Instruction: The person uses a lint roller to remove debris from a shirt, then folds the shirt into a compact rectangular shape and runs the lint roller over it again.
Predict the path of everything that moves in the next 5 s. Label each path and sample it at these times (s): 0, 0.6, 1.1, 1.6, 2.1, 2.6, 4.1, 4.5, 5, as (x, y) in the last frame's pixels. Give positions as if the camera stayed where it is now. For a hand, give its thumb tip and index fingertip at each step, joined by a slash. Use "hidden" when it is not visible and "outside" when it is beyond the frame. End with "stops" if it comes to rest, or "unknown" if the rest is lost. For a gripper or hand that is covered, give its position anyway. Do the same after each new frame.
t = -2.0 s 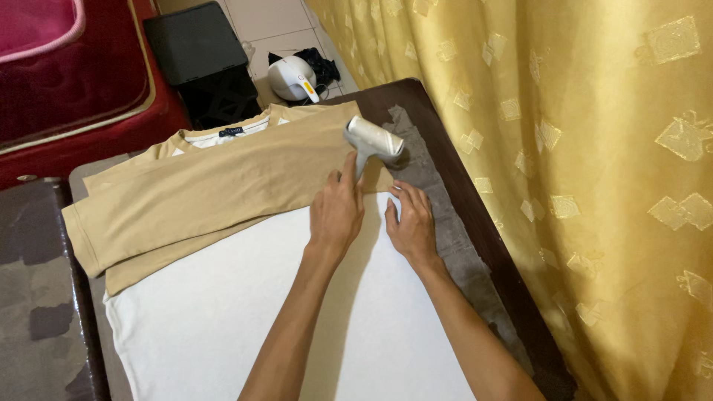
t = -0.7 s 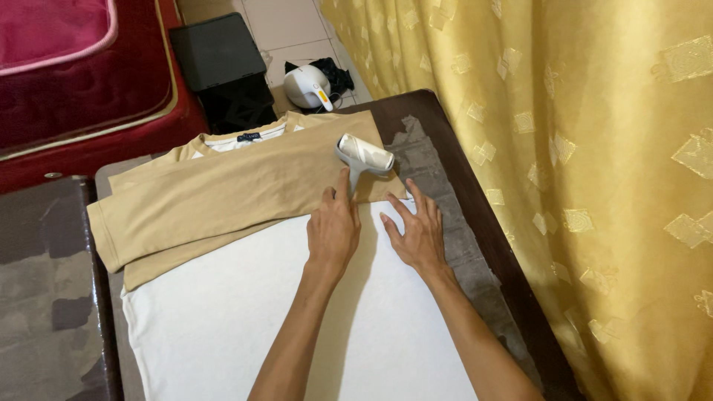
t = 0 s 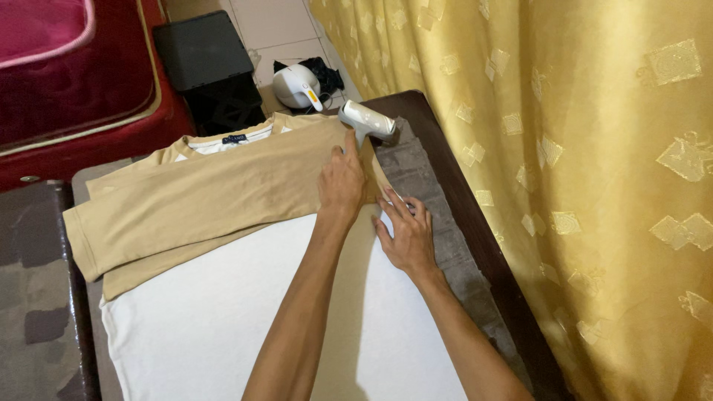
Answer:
gray-handled lint roller: (362, 130) (342, 180) (349, 143) (347, 135) (346, 176) (330, 212) (313, 218) (318, 196) (309, 205)
left hand: (355, 161)/(348, 130) (341, 216)/(326, 187) (346, 177)/(335, 146) (346, 166)/(331, 138) (343, 211)/(328, 182) (323, 254)/(311, 222) (310, 259)/(296, 228) (319, 231)/(303, 202) (312, 246)/(294, 215)

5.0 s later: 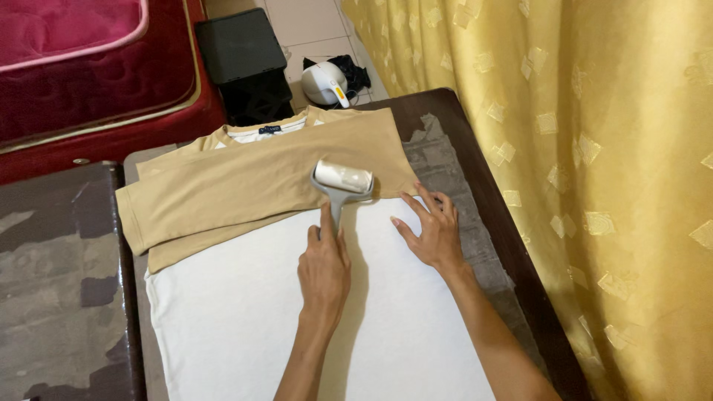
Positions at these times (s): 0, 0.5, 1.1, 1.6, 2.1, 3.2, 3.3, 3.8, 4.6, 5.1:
gray-handled lint roller: (339, 194) (342, 186) (349, 147) (345, 141) (338, 166) (344, 178) (342, 186) (324, 223) (321, 179) (327, 140)
left hand: (339, 233)/(323, 203) (343, 222)/(328, 192) (347, 179)/(333, 154) (346, 173)/(329, 148) (337, 200)/(321, 173) (342, 212)/(326, 181) (337, 223)/(323, 192) (319, 263)/(304, 231) (322, 212)/(304, 186) (328, 173)/(311, 147)
right hand: (395, 222)/(403, 195) (382, 206)/(398, 180) (371, 215)/(372, 189) stops

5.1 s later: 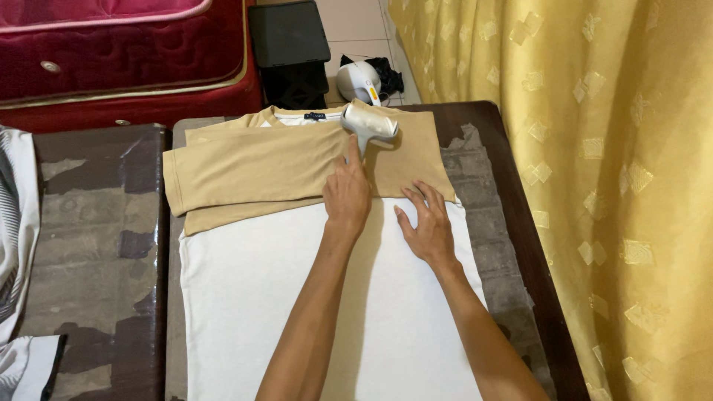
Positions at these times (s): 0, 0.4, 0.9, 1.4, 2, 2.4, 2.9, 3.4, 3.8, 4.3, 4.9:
gray-handled lint roller: (365, 133) (349, 156) (331, 178) (340, 138) (334, 162) (323, 189) (310, 210) (318, 163) (310, 181) (291, 207) (313, 146)
left hand: (362, 165)/(349, 137) (349, 193)/(334, 164) (330, 215)/(314, 185) (338, 172)/(326, 144) (333, 197)/(318, 171) (318, 229)/(304, 198) (305, 252)/(290, 222) (320, 196)/(303, 172) (307, 219)/(294, 190) (287, 249)/(272, 217) (311, 178)/(297, 149)
right hand: (398, 210)/(405, 189) (397, 209)/(405, 188) (398, 209)/(406, 189) (398, 209)/(406, 189) (398, 211)/(406, 190) (398, 210)/(405, 190) (394, 216)/(406, 190) (347, 221)/(359, 190) (344, 220)/(355, 187) stops

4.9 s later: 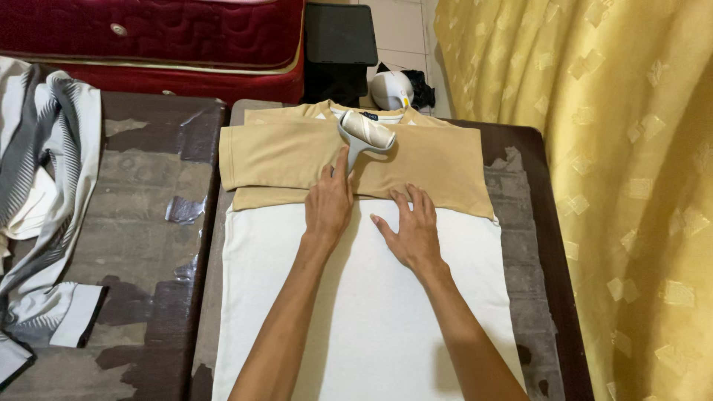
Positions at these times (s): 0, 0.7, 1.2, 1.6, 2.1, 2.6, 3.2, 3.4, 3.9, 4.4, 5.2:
gray-handled lint roller: (359, 145) (325, 197) (326, 191) (346, 150) (332, 161) (307, 205) (317, 183) (322, 166) (334, 151) stops
left hand: (352, 175)/(343, 145) (314, 235)/(304, 204) (318, 230)/(305, 198) (338, 183)/(329, 151) (323, 194)/(313, 164) (298, 244)/(287, 210) (313, 217)/(299, 187) (320, 199)/(305, 172) (342, 185)/(317, 157) (278, 191)/(263, 176) (228, 174)/(223, 176)
right hand: (374, 220)/(395, 192) (374, 221)/(394, 194) (365, 218)/(380, 194) (357, 220)/(370, 195) (358, 220)/(371, 196) (358, 219)/(370, 196) (357, 219)/(370, 196) (357, 218)/(370, 195) (358, 202)/(368, 190) (341, 190)/(353, 168) (350, 167)/(360, 153)

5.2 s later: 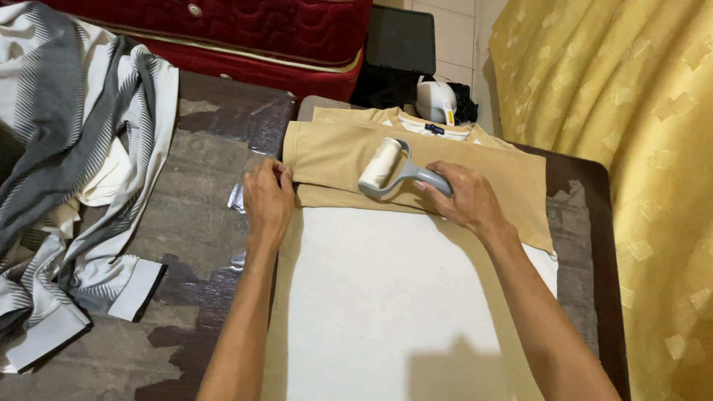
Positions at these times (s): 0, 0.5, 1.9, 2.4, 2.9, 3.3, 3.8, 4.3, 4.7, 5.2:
gray-handled lint roller: (405, 169) (370, 153) (333, 147) (337, 149) (416, 151) (402, 141) (364, 123) (343, 129) (319, 118) (320, 142)
left hand: (288, 171)/(282, 172) (290, 173)/(280, 163) (271, 175)/(272, 161) (290, 180)/(288, 155) (303, 185)/(299, 173) (303, 185)/(298, 171) (302, 186)/(301, 167) (301, 185)/(299, 169) (302, 186)/(300, 169) (290, 178)/(287, 173)
right hand: (419, 184)/(428, 171) (384, 165)/(392, 149) (344, 156)/(355, 143) (350, 161)/(358, 143) (429, 164)/(439, 147) (416, 153)/(423, 139) (374, 132)/(386, 116) (352, 139)/(365, 124) (327, 129)/(340, 114) (334, 163)/(343, 151)

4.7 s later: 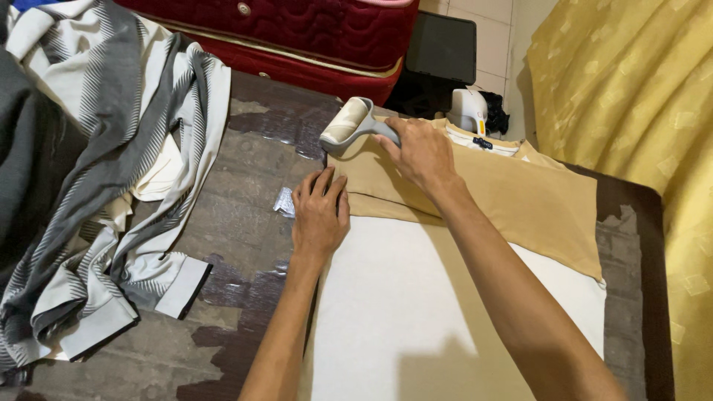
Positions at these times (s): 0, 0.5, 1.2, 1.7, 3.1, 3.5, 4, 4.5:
gray-handled lint roller: (365, 126) (367, 151) (303, 210) (283, 203) stops
white shirt with tan sleeves: (459, 282) (459, 282) (459, 282) (459, 282) (450, 284) (448, 284) (436, 282) (420, 279)
left hand: (344, 194)/(343, 177) (334, 186)/(330, 181) (306, 216)/(304, 215) (286, 217)/(267, 207) (351, 132)/(344, 115) (444, 144)/(441, 107) (475, 223)/(471, 180) (462, 224)/(473, 200)
right hand: (375, 138)/(388, 123) (382, 174)/(390, 162) (326, 263)/(332, 229) (346, 216)/(348, 201) (390, 168)/(389, 158) (449, 130)/(427, 139) (508, 174)/(494, 169) (541, 196)/(535, 194)

